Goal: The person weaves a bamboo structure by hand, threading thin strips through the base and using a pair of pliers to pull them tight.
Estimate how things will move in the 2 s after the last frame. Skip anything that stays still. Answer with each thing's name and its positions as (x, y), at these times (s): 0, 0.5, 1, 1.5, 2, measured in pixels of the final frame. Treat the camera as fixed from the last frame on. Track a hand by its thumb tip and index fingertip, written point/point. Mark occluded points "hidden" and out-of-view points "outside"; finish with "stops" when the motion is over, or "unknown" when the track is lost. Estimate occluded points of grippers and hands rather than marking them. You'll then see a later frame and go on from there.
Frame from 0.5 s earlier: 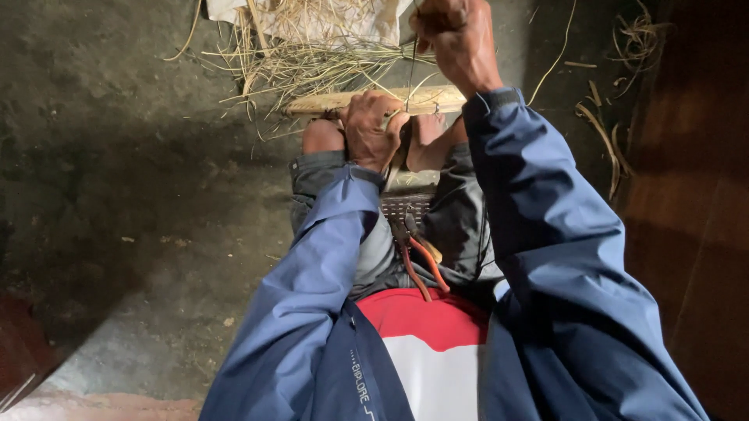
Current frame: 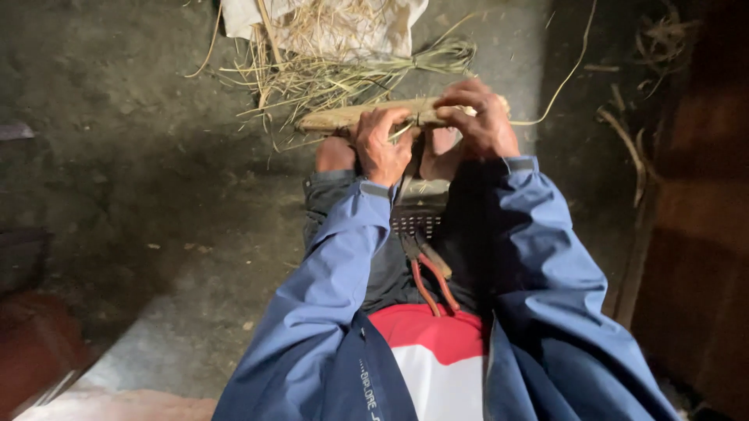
flat bamboo base piece: (401, 113) (420, 118) (421, 120) (425, 120) (415, 120)
thin bamboo weaving strip: (412, 123) (431, 111) (435, 110) (445, 97) (440, 100)
left hand: (414, 125)/(411, 114) (421, 134)/(415, 130) (418, 134)/(417, 126) (420, 133)/(419, 126) (418, 133)/(414, 134)
right hand: (438, 116)/(435, 109) (449, 104)/(447, 103) (435, 121)/(440, 120) (444, 124)/(441, 112) (516, 74)/(506, 80)

